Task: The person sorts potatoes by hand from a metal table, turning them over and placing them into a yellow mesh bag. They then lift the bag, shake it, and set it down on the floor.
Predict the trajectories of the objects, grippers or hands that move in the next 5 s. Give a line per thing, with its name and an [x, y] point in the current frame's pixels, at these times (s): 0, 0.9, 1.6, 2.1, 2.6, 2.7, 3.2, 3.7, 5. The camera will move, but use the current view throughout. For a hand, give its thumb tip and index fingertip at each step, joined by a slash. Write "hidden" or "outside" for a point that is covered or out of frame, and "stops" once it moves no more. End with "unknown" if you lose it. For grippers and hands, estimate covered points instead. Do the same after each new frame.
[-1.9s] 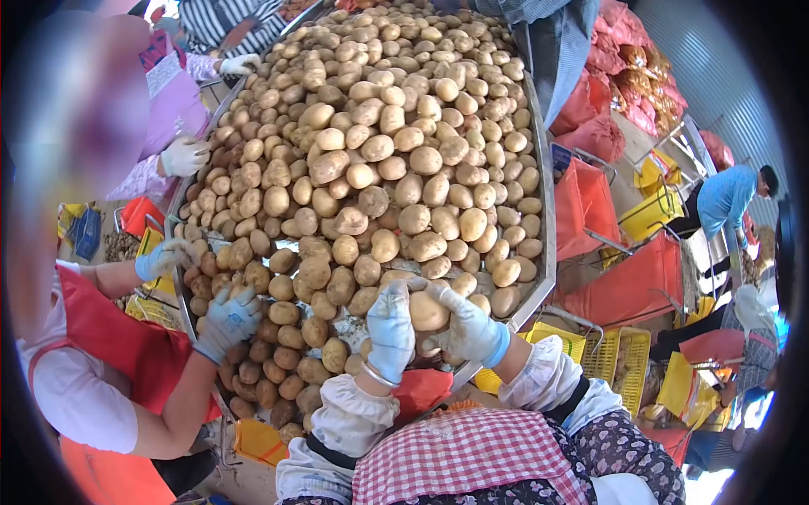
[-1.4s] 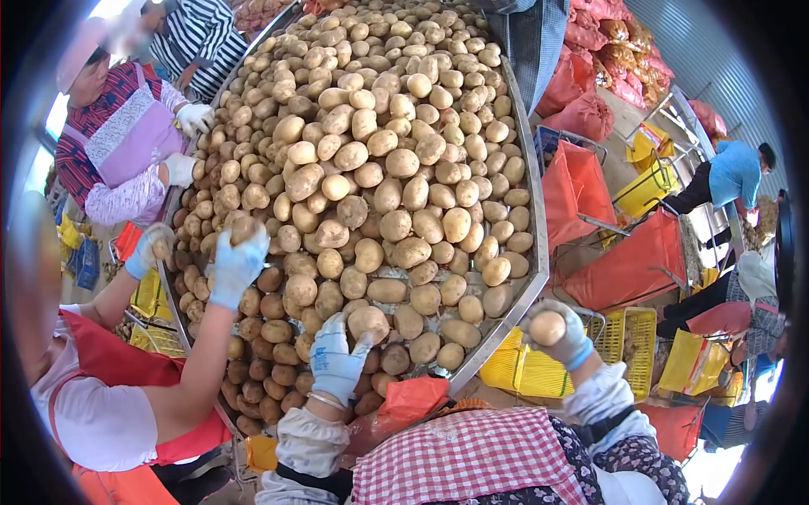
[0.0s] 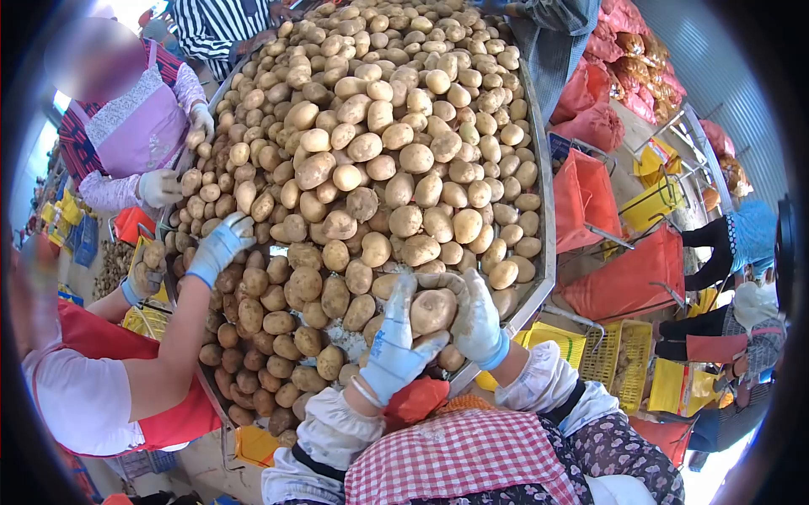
large tan potato: [432, 311] [539, 347] hidden hidden hidden hidden hidden hidden hidden
smooth oval potato: hidden hidden hidden [381, 276] [331, 281] [343, 283] [386, 310] [399, 315] [412, 331]
large brown potato: [421, 250] [421, 250] [421, 250] [421, 250] [398, 196] [398, 216] [415, 283] [460, 303] [442, 319]
left hand: [441, 334]/[410, 284] [359, 297]/[342, 269] [384, 286]/[375, 254] [390, 280]/[378, 256] [303, 262]/[345, 257] [311, 258]/[352, 255] [364, 272]/[392, 268] [375, 289]/[404, 288] [405, 299]/[420, 287]
right hand: [474, 269]/[424, 279] [538, 328]/[529, 329] [426, 330]/[417, 302] [425, 254]/[419, 232] [397, 194]/[398, 177] [409, 201]/[398, 187] [413, 307]/[406, 253] [458, 293]/[447, 272] [421, 337]/[453, 266]

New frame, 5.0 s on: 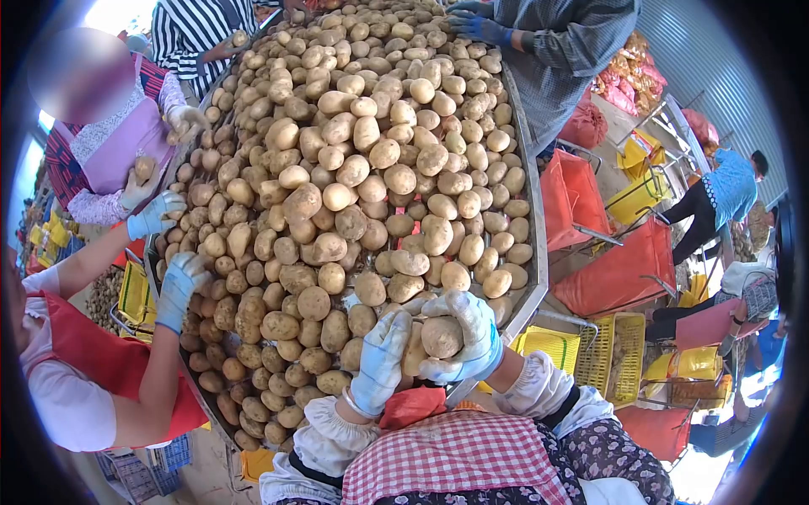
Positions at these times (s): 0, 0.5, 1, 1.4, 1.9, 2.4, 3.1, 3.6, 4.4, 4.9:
smooth oval potato: [412, 351] [447, 307] hidden hidden hidden hidden hidden hidden hidden hidden
large brown potato: [441, 337] [462, 358] hidden hidden hidden hidden hidden hidden hidden hidden
large blotchy potato: [329, 247] [329, 247] [324, 229] [436, 283] hidden hidden hidden hidden hidden hidden
round tan potato: hidden hidden hidden hidden hidden [502, 282] [481, 300] [473, 296] [499, 294] [530, 319]
speckled tan potato: hidden hidden hidden hidden hidden [446, 229] [467, 263] [474, 259] [472, 257] [512, 281]
oval tan potato: hidden hidden hidden hidden hidden hidden hidden hidden [505, 255] [545, 280]
left hand: [403, 320]/[417, 306] [445, 318]/[436, 271] [321, 225]/[318, 211] [400, 272]/[421, 254] [401, 204]/[401, 169] [449, 228]/[434, 183] [385, 220]/[366, 179] [367, 157]/[350, 126] [366, 227]/[354, 194] [428, 209]/[437, 205]
right hand: [423, 358]/[452, 291] [466, 320]/[439, 306] [553, 337]/[551, 324] [445, 300]/[437, 257] [558, 339]/[564, 329] [518, 266]/[488, 259] [495, 251]/[459, 250] [480, 259]/[467, 253] [531, 246]/[490, 234] [568, 270]/[527, 261]

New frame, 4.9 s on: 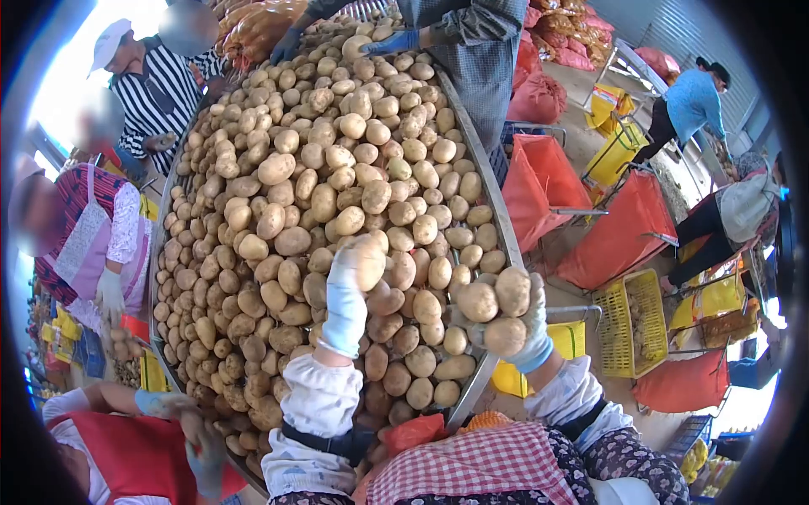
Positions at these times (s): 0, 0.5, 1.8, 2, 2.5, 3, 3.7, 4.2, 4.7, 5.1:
round tan potato: [504, 336] [544, 373] hidden hidden hidden hidden hidden hidden hidden hidden
speckled tan potato: [477, 302] [522, 342] hidden hidden hidden hidden hidden hidden hidden hidden
oval tan potato: [512, 292] [555, 329] hidden hidden hidden hidden hidden hidden hidden hidden
oval tan potato: [368, 263] [470, 344] hidden hidden hidden hidden hidden hidden hidden hidden
small smooth potato: hidden hidden hidden hidden hidden [375, 311] [333, 354] [360, 368] [476, 361] [545, 342]
oblong tan potato: hidden hidden hidden hidden hidden [365, 276] [371, 325] [423, 362] [443, 350] [519, 328]
left hand: [368, 258]/[378, 249] [448, 324]/[482, 322] [347, 425]/[339, 416] [347, 426]/[334, 416] [353, 399]/[331, 378] [362, 384]/[342, 360] [308, 361]/[335, 339] [351, 379]/[339, 346] [336, 429]/[302, 414] [307, 425]/[287, 415]
right hand: [536, 274]/[488, 277] [578, 312]/[537, 315] [390, 309]/[390, 291] [359, 297]/[363, 270] [334, 290]/[341, 259] [381, 255]/[348, 274] [390, 298]/[358, 312] [416, 347]/[393, 341] [471, 336]/[428, 330] [535, 314]/[511, 328]

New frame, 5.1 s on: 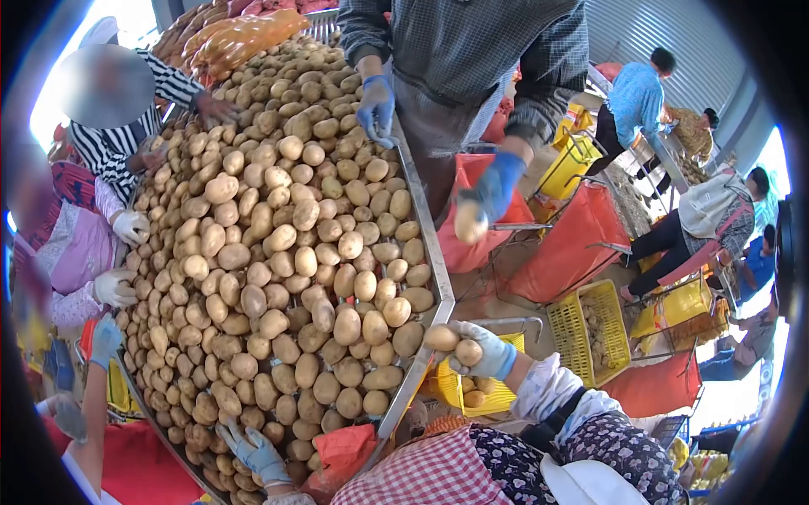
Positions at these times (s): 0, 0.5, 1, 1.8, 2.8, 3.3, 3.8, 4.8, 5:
small smooth potato: [469, 352] [490, 386] [481, 346] hidden hidden hidden hidden hidden hidden
oblong tan potato: [441, 338] [470, 374] [472, 320] [431, 249] hidden hidden hidden hidden hidden
large rough potato: hidden hidden hidden hidden [262, 457] [260, 455] [236, 467] [223, 426] [224, 429]
left hand: [247, 429]/[229, 419] [248, 432]/[231, 424] [246, 434]/[229, 424] [254, 433]/[231, 424] [257, 489]/[241, 475] [274, 488]/[257, 474] [254, 478]/[225, 448] [279, 475]/[263, 455] [245, 461]/[224, 437]
right hand: [456, 325]/[433, 339] [480, 358]/[462, 369] [489, 315]/[464, 318] [445, 245]/[423, 238] [288, 497]/[278, 486] [250, 440]/[253, 445] [259, 431]/[249, 408] [219, 425]/[215, 395] [223, 430]/[219, 402]

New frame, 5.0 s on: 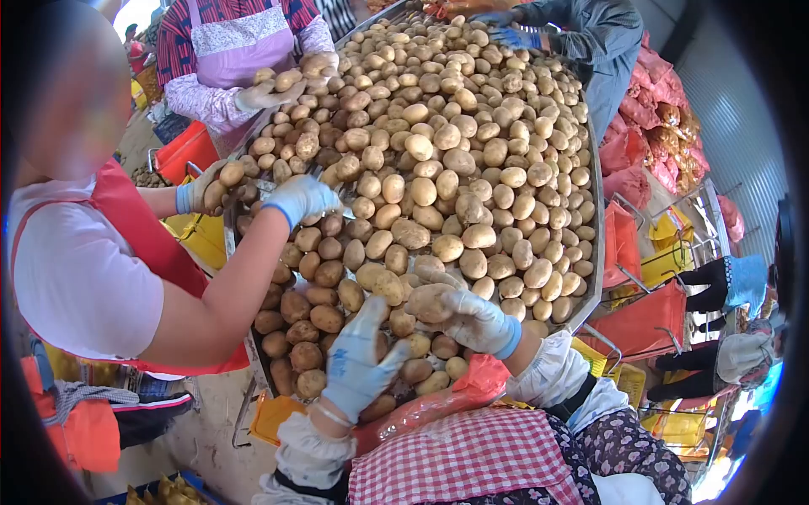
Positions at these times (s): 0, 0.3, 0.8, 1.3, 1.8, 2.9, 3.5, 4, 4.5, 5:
large rough potato: [431, 302] [422, 310] [454, 317] [454, 319] hidden hidden hidden hidden hidden hidden
pale oval potato: hidden hidden hidden hidden hidden [407, 301] hidden hidden hidden [449, 314]
left hand: [409, 349]/[391, 313] [428, 336]/[403, 287] [362, 358]/[347, 330] [400, 353]/[380, 317] [354, 368]/[337, 351] [380, 303]/[365, 268] [361, 251]/[353, 227] [345, 241]/[331, 214] [359, 314]/[342, 279] [368, 353]/[344, 320]
right hand: [451, 299]/[421, 273] [442, 303]/[409, 289] [455, 288]/[430, 293] [481, 265]/[425, 299] [405, 328]/[398, 320] [419, 287]/[396, 279] [433, 293]/[432, 282] [418, 312]/[413, 293] [435, 279]/[428, 271] [451, 292]/[428, 301]

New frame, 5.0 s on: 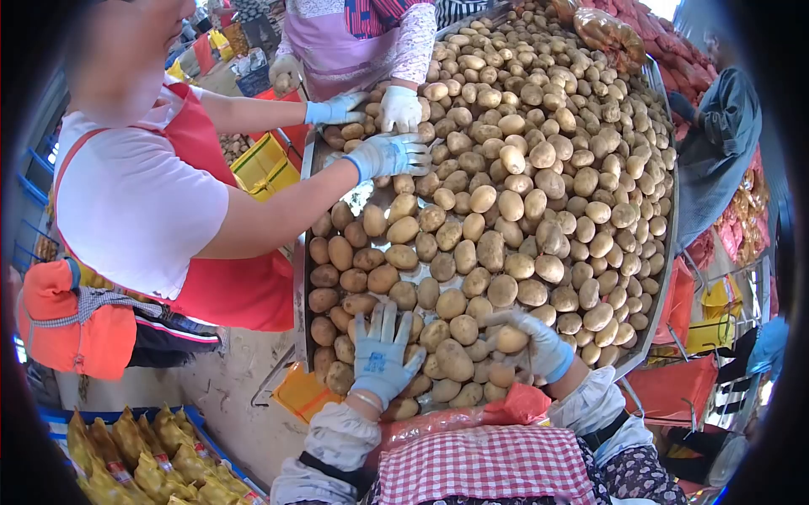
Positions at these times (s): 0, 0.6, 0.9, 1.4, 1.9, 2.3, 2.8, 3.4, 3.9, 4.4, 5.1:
pale oval potato: [509, 338] [504, 354] [501, 362] [497, 374] [513, 363] [568, 378] [589, 368] [580, 388] [595, 374] [654, 385] hidden
small tan potato: hidden hidden hidden hidden hidden hidden hidden [510, 363] [593, 346] [659, 362] hidden
left hand: [418, 354]/[404, 316] [390, 407]/[378, 390] [397, 404]/[381, 369] [412, 385]/[399, 349] [414, 400]/[411, 365] [428, 398]/[432, 362] [467, 379]/[470, 339] [517, 370]/[509, 344] [467, 371]/[471, 334] [456, 369]/[458, 328] [443, 364]/[427, 328]
right hand: [518, 317]/[492, 319] [455, 374]/[459, 345] [454, 331]/[449, 325] [485, 340]/[472, 344] [539, 352]/[513, 347] [582, 360]/[559, 359] [602, 357]/[586, 351] [587, 364]/[567, 362] [614, 342]/[587, 341] [668, 361]/[656, 355] [560, 351]/[560, 319]

